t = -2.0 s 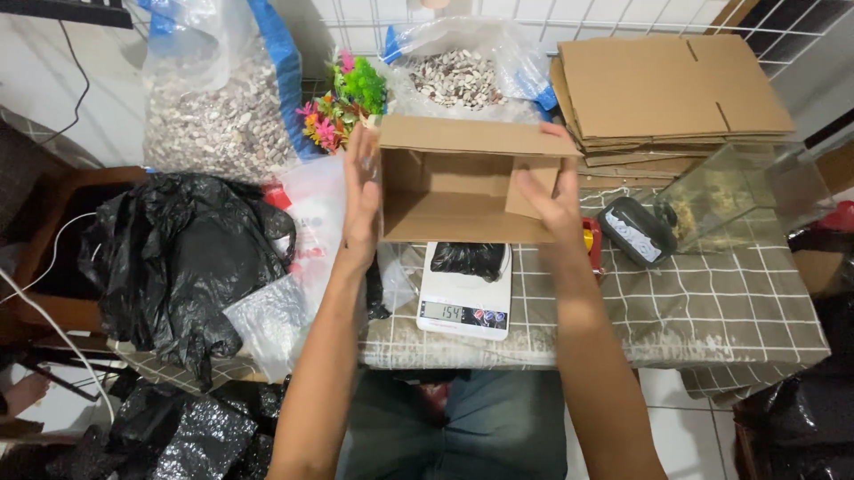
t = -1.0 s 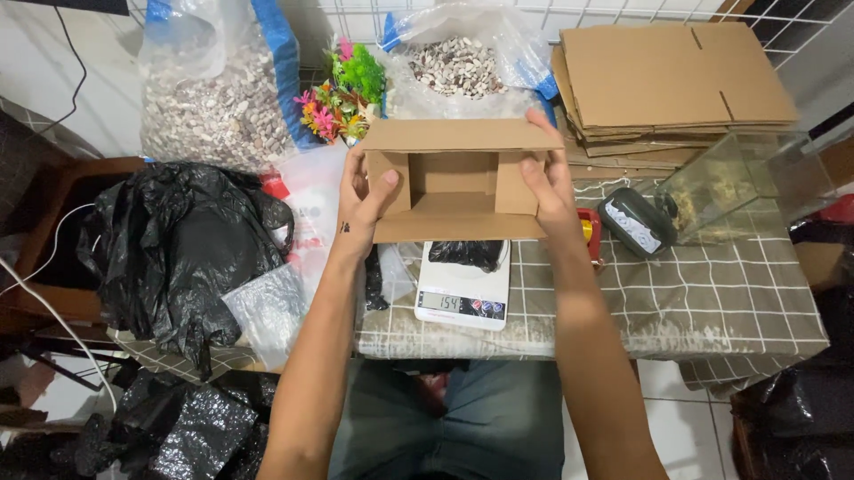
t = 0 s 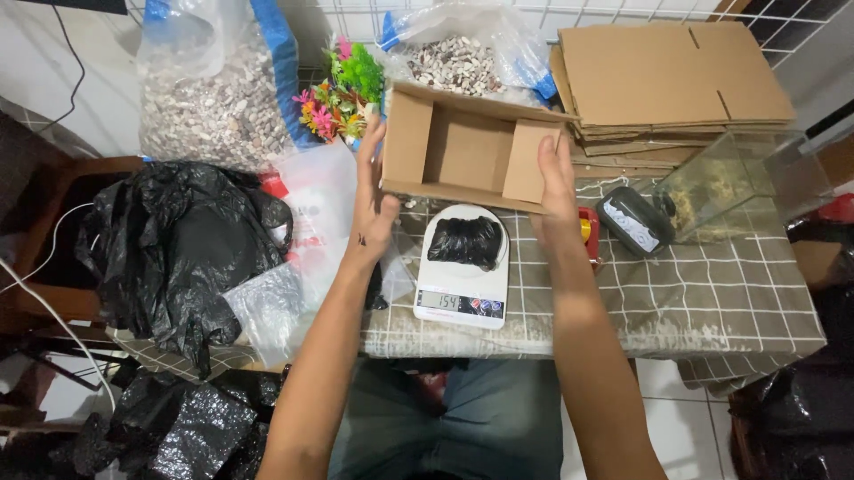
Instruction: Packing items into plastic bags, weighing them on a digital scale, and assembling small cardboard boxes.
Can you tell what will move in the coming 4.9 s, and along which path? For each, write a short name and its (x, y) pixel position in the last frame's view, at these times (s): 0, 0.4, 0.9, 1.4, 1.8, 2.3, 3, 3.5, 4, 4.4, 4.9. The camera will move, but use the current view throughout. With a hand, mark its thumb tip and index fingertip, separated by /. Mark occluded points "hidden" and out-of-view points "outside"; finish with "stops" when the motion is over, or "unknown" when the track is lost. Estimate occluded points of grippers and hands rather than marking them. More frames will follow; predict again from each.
small brown cardboard box: (472, 149) (433, 162) (442, 155) (438, 166) (447, 168) (450, 170) (434, 150) (441, 119) (415, 130) (442, 128) (449, 125)
left hand: (389, 203)/(381, 122) (355, 162)/(342, 144) (380, 157)/(351, 125) (313, 180)/(360, 117) (384, 163)/(360, 118) (384, 161)/(364, 117) (395, 171)/(333, 116) (396, 205)/(394, 150) (389, 174)/(370, 136) (407, 179)/(393, 139) (436, 204)/(399, 140)
right hand: (555, 148)/(562, 134) (478, 158)/(514, 104) (479, 180)/(514, 114) (477, 201)/(516, 112) (514, 180)/(529, 105) (504, 165)/(521, 113) (483, 178)/(509, 125) (448, 180)/(459, 189) (478, 216)/(490, 128) (478, 222)/(511, 123) (464, 244)/(498, 134)

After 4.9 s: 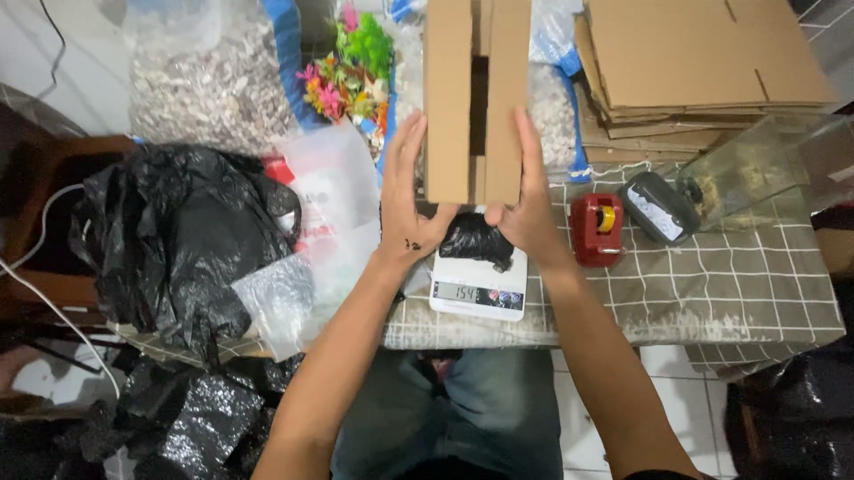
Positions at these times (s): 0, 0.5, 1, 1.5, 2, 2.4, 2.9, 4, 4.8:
small brown cardboard box: (476, 101) (458, 89) (482, 81) (523, 83) (483, 150) (488, 161) (477, 198) (474, 199) (475, 226)
left hand: (461, 189)/(421, 118) (417, 181)/(441, 163) (422, 185)/(450, 168) (458, 161)/(491, 159) (449, 251)/(476, 231) (438, 281)/(483, 283) (433, 312)/(485, 326) (499, 325)/(482, 315) (468, 294)/(413, 234)
right hand: (489, 232)/(527, 110) (482, 219)/(518, 113) (558, 189)/(568, 144) (542, 148)/(547, 116) (538, 214)/(534, 176) (627, 231)/(534, 165) (552, 209)/(541, 132) (479, 221)/(561, 142) (463, 258)/(540, 184)

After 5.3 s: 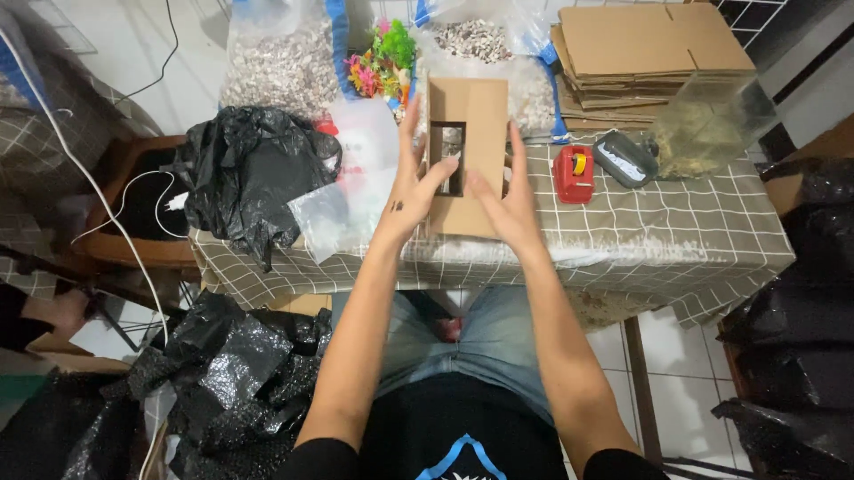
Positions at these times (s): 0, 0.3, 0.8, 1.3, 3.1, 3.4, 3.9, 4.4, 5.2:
small brown cardboard box: (467, 153) (483, 153) (462, 153) (473, 150) (468, 156) (459, 157) (439, 163) (417, 139) (461, 160)
left hand: (460, 152)/(414, 88) (466, 171)/(455, 98) (461, 152)/(442, 104) (460, 118)/(468, 65) (460, 128)/(466, 89) (459, 131)/(421, 86) (410, 118)/(395, 88) (354, 148)/(336, 145) (375, 165)/(371, 118)
right hand: (469, 170)/(517, 119) (473, 147)/(512, 85) (462, 102)/(468, 87) (480, 99)/(473, 82) unknown

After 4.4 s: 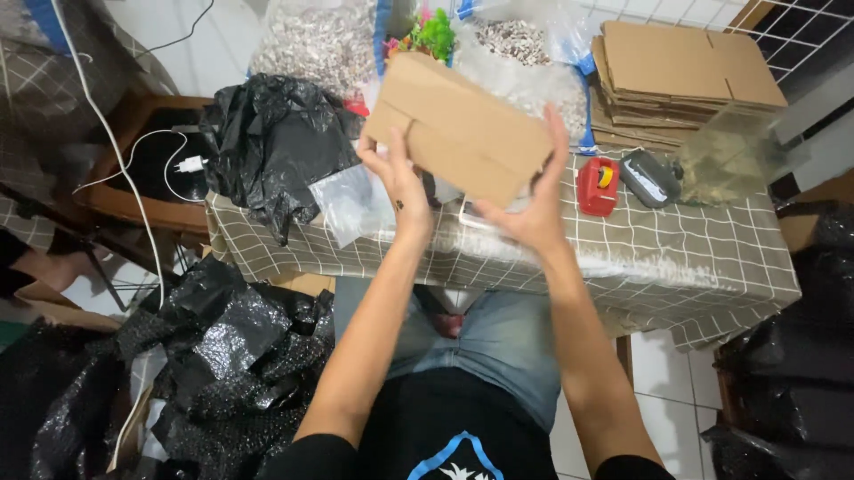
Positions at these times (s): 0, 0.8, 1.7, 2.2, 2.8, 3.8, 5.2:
small brown cardboard box: (458, 129) (505, 156) (506, 163) (501, 163) (507, 167) (511, 170) (495, 147)
left hand: (392, 130)/(371, 126) (421, 149)/(420, 102) (430, 156)/(424, 125) (415, 157)/(418, 123) (442, 155)/(433, 116) (475, 175)/(435, 118) (433, 160)/(414, 104)
right hand: (470, 209)/(561, 114) (579, 169)/(603, 101) (577, 154)/(595, 108) (579, 159)/(591, 115) (583, 160)/(591, 124) (562, 155)/(588, 131) (558, 193)/(609, 129)

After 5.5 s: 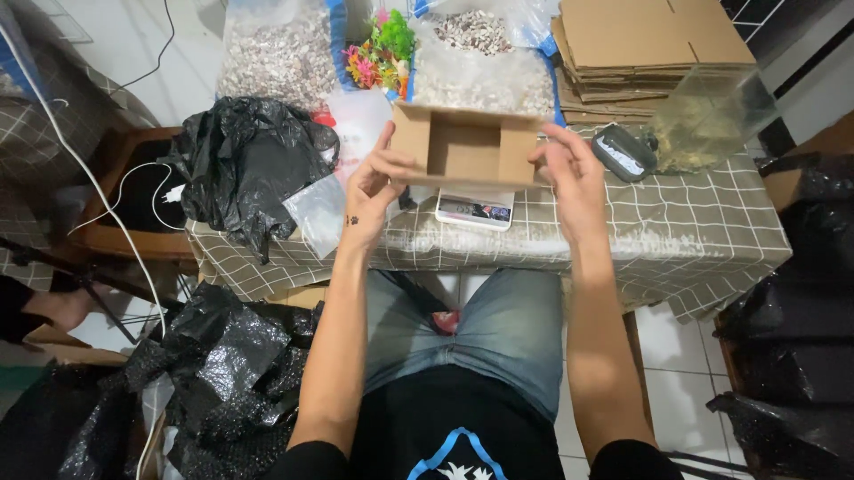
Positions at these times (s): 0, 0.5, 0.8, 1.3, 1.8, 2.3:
small brown cardboard box: (467, 147) (471, 175) (476, 175) (486, 174) (474, 170) (483, 172)
left hand: (407, 184)/(406, 176) (425, 191)/(416, 134) (434, 208)/(423, 125) (451, 198)/(420, 116) (449, 196)/(415, 113) (457, 195)/(386, 113)
right hand: (550, 147)/(544, 124) (501, 180)/(539, 153) (486, 184)/(547, 139) (554, 156)/(562, 137) (495, 159)/(502, 145) (456, 135)/(455, 130)

